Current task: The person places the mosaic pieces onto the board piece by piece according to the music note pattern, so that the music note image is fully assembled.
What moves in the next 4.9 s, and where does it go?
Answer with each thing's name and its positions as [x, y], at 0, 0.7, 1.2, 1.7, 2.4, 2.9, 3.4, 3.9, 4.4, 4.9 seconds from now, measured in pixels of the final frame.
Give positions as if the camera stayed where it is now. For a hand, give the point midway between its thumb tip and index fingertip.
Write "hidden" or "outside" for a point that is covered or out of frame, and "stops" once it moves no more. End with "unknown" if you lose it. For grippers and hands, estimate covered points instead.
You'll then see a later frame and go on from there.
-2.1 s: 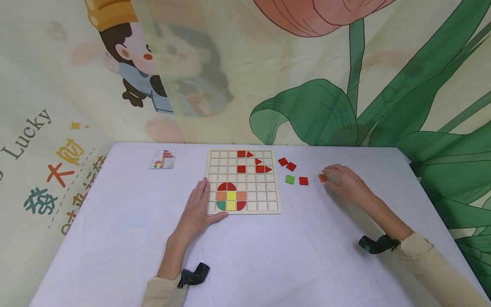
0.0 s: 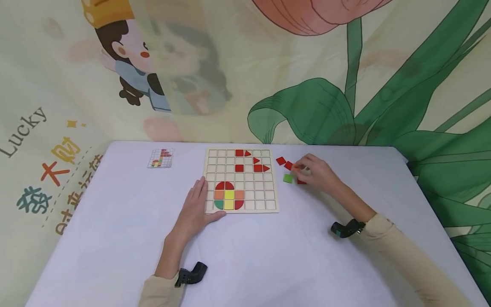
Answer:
orange square tile: [297, 169] [238, 177] stops
red square tile: [302, 182] [302, 182] [302, 182] [302, 182] [298, 171] [253, 162] [249, 160] stops
right hand: [293, 173] [237, 182] [247, 184] [291, 196] [297, 176] [251, 164] [247, 164] [259, 168] [287, 183] [286, 184]

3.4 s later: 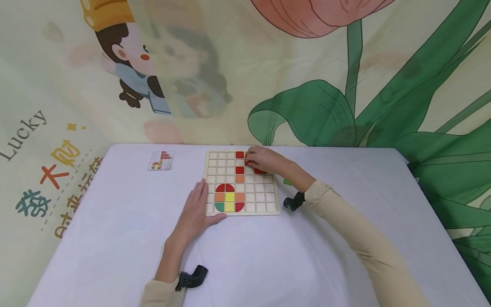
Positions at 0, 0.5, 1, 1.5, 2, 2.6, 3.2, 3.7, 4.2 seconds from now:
green square tile: [287, 182] [288, 181] [289, 180] [288, 180] [265, 187] [239, 187] stops
right hand: [247, 165] [259, 170] [288, 184] [286, 185] [263, 189] [236, 192] [239, 194] [255, 198] [288, 176]

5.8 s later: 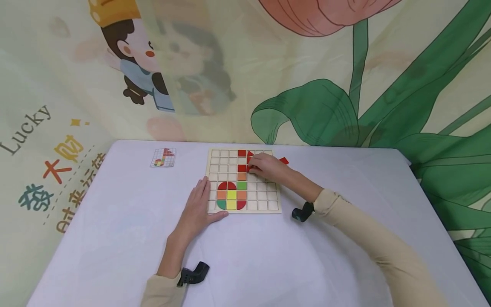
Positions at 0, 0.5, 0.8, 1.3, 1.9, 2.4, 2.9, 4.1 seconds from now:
red square tile: [284, 160] [284, 160] [284, 160] [284, 160] [248, 157] [242, 160] stops
right hand: [247, 172] [250, 173] [262, 164] [283, 163] [246, 160] [238, 163] [246, 155] [249, 154]

